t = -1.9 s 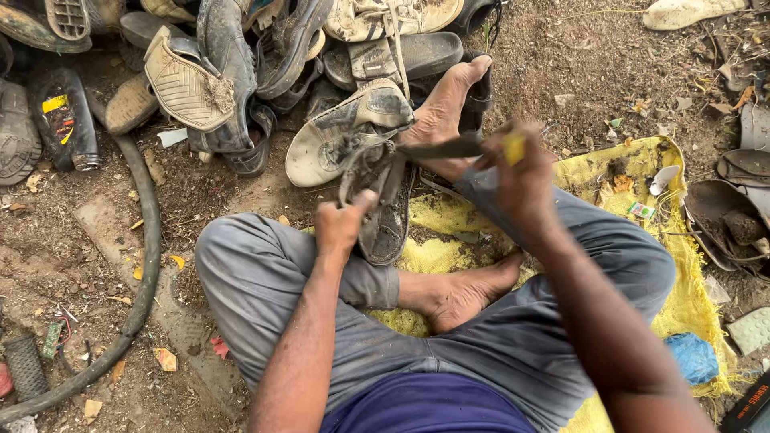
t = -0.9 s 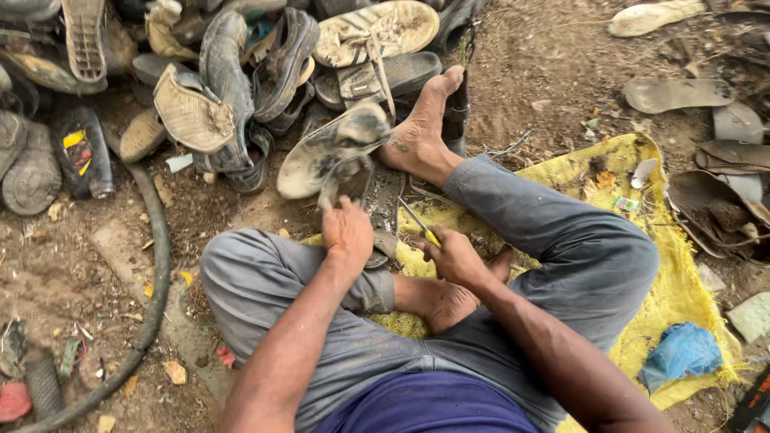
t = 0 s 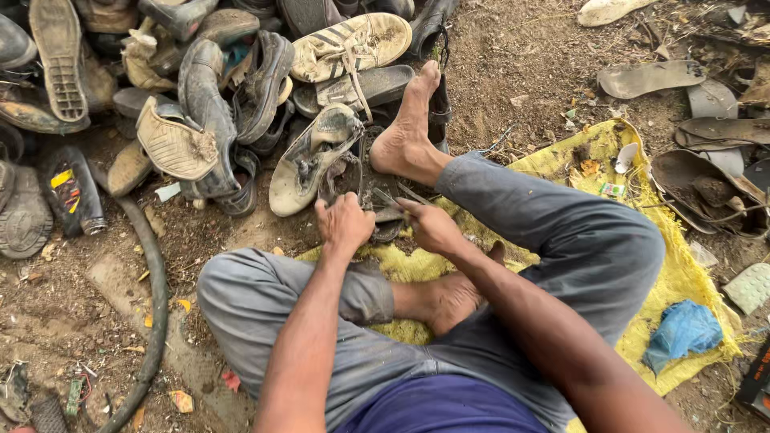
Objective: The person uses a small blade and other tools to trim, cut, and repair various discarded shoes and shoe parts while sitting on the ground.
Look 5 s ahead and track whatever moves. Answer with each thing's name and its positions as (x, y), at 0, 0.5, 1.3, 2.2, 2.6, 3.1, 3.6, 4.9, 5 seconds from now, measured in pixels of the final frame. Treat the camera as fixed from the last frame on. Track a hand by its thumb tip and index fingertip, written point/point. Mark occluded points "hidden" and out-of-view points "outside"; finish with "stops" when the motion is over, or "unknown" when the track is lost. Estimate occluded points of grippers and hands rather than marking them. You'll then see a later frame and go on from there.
yellow-handled knife: (415, 197) hidden hidden (442, 183) (421, 193) (440, 186) (413, 207) hidden hidden
dark sandal sole: (383, 198) (375, 172) (373, 178) (379, 173) (381, 176) (272, 242) hidden hidden hidden
grey strappy sandal upper: (344, 180) (345, 180) (320, 218) (417, 181) hidden hidden hidden hidden hidden
brown sandal with grey straps and beige sole: (177, 141) (177, 141) (177, 141) (177, 141) (177, 141) (177, 141) (177, 141) (347, 190) (346, 191)
left hand: (368, 212)/(353, 204) (369, 215)/(354, 208) (373, 240)/(358, 235) (453, 176)/(431, 159) (383, 206)/(379, 222) (246, 239)/(246, 235) (194, 146)/(181, 136) (352, 201)/(345, 183) (343, 192)/(341, 182)
right hand: (408, 218)/(402, 199) (378, 204)/(362, 189) (400, 235)/(381, 227) (451, 208)/(446, 186) (431, 215)/(425, 195) (447, 203)/(444, 180) (422, 220)/(418, 195) (361, 193)/(345, 197) (358, 201)/(343, 200)

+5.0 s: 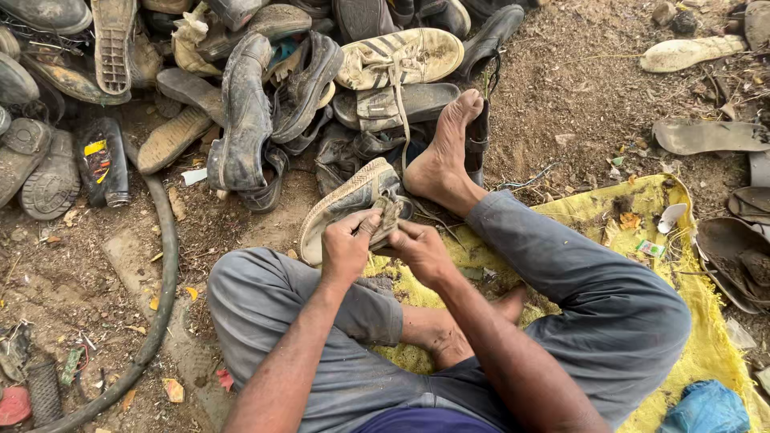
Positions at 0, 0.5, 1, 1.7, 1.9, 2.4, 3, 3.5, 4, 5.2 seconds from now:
yellow-handled knife: hidden hidden hidden (442, 259) (476, 246) (475, 224) (455, 234) (448, 221) (454, 230) (427, 221)
brown sandal with grey straps and beige sole: (385, 220) (387, 207) (384, 192) (397, 204) (393, 219) (408, 198) (412, 229) (417, 225) (428, 217) (411, 218)
left hand: (382, 220)/(380, 207) (380, 206)/(378, 199) (354, 146)/(359, 173) (430, 162)/(411, 170) (412, 155)/(400, 146) (415, 227)/(413, 212) (429, 222)/(429, 213) (430, 218)/(428, 211) (449, 232)/(421, 216) (414, 207)/(400, 228)
right hand: (396, 231)/(379, 225) (379, 212)/(377, 229) (384, 216)/(390, 231) (457, 269)/(464, 268) (472, 238)/(484, 242) (471, 242)/(470, 234) (457, 248)/(449, 246) (442, 234)/(434, 227) (458, 247)/(454, 233) (433, 233)/(434, 243)

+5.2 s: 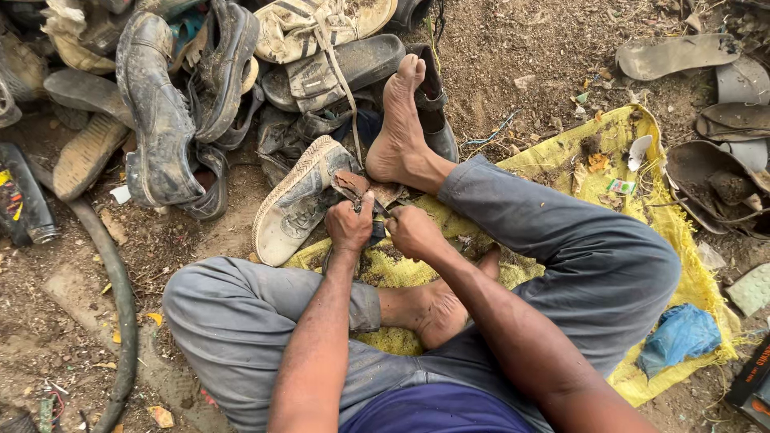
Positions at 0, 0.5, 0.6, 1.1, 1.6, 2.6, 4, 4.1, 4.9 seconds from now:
yellow-handled knife: (383, 210) (394, 218) (392, 215) (397, 221) (407, 228) (405, 240) (395, 242) (393, 241) (379, 241)
left hand: (369, 195)/(359, 219) (371, 195)/(364, 213) (374, 187)/(366, 205) (368, 191)/(365, 212) (366, 192)/(365, 204) (411, 215)/(377, 218) (369, 204)/(370, 226) (372, 203)/(367, 222) (363, 201)/(359, 219)
right hand: (391, 223)/(394, 232) (401, 234)/(406, 236) (397, 227)/(405, 232) (401, 233)/(406, 244) (410, 239)/(413, 244) (405, 245)/(408, 255) (400, 258)/(403, 253) (396, 252)/(397, 248) (382, 247)/(383, 259)

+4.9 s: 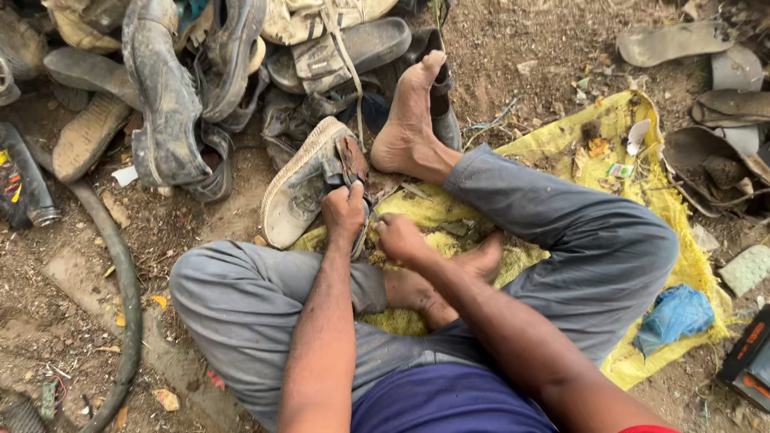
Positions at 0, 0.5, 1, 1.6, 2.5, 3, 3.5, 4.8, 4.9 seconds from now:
yellow-handled knife: (375, 219) (377, 240) (379, 251) (386, 276) (413, 211) (405, 203) (386, 220) (389, 187) (378, 176)
brown sandal with grey straps and beige sole: (356, 186) (356, 184) (353, 183) (357, 177) (370, 167) (376, 203) (382, 217) (392, 213) (392, 213)
left hand: (359, 178)/(354, 196) (354, 176)/(352, 196) (351, 176)/(350, 197) (379, 187)/(353, 186) (378, 179)/(359, 178) (367, 193)/(339, 190) (378, 177)/(380, 135) (381, 208)/(354, 206) (382, 208)/(357, 206)
right hand: (378, 225)/(379, 237) (375, 241)/(378, 246) (386, 265)/(389, 275) (387, 280)/(383, 275) (414, 230)/(416, 222) (410, 220)/(408, 206) (405, 246)/(391, 220) (409, 199)/(402, 188) (397, 187)/(389, 176)

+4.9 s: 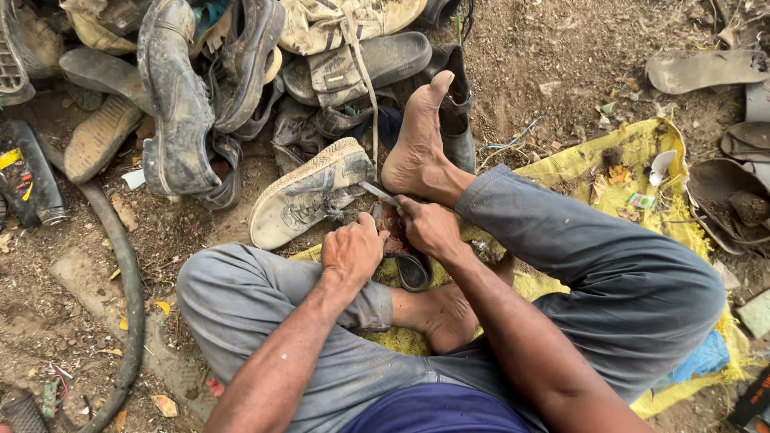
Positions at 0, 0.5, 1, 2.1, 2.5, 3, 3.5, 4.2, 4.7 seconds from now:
yellow-handled knife: (387, 198) (381, 202) (414, 199) (413, 232) (405, 231) (407, 231) (404, 231) (428, 217) (462, 190)
left hand: (390, 233)/(364, 229) (379, 244)/(378, 245) (406, 227)/(385, 210) (396, 273)/(394, 273) (401, 282)/(401, 281) (405, 296)/(406, 294) (405, 303)/(405, 304) (414, 284)/(390, 261) (411, 258)/(385, 239)
right hand: (406, 212)/(399, 199) (412, 221)/(398, 205) (428, 214)/(425, 198) (444, 245)/(428, 232) (432, 245)/(422, 233) (437, 246)/(424, 230) (429, 261)/(418, 241) (445, 242)/(438, 225) (478, 219)/(474, 207)

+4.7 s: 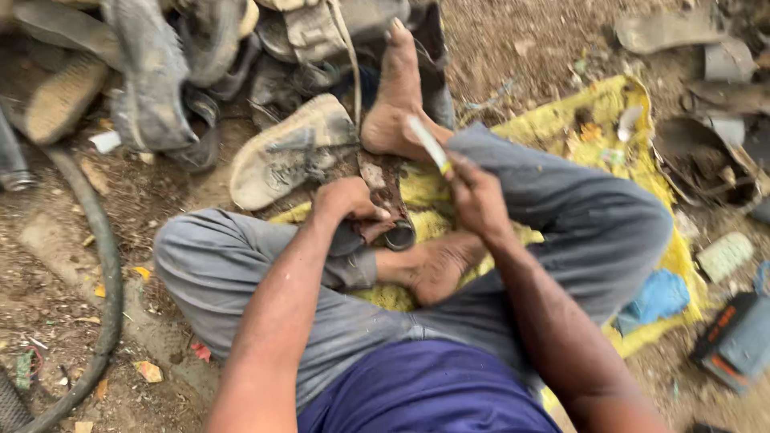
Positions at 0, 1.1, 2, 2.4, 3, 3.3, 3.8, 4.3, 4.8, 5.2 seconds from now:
yellow-handled knife: (436, 152) hidden hidden hidden (383, 149) (369, 147) (362, 148) (353, 151) (358, 158) (365, 161)
brown sandal with grey straps and beige sole: (379, 207) (396, 207) (392, 207) (387, 166) (372, 157) (371, 159) (367, 157) (367, 165) (364, 175) (373, 194)
left hand: (389, 223)/(362, 207) (405, 215)/(372, 197) (400, 226)/(370, 204) (384, 139)/(383, 142) (358, 178)/(354, 174) (358, 183)/(351, 176) (359, 189)/(356, 183) (366, 212)/(361, 206) (362, 228)/(359, 227) (386, 277)/(384, 271)
right hand: (452, 180)/(448, 168) (585, 247)/(581, 245) (658, 252)/(655, 248) (685, 278)/(672, 303) (402, 163)/(397, 148) (396, 165)/(388, 151) (391, 162)/(384, 165) (376, 162)/(367, 156) (385, 163)/(366, 156) (385, 169)/(378, 159)

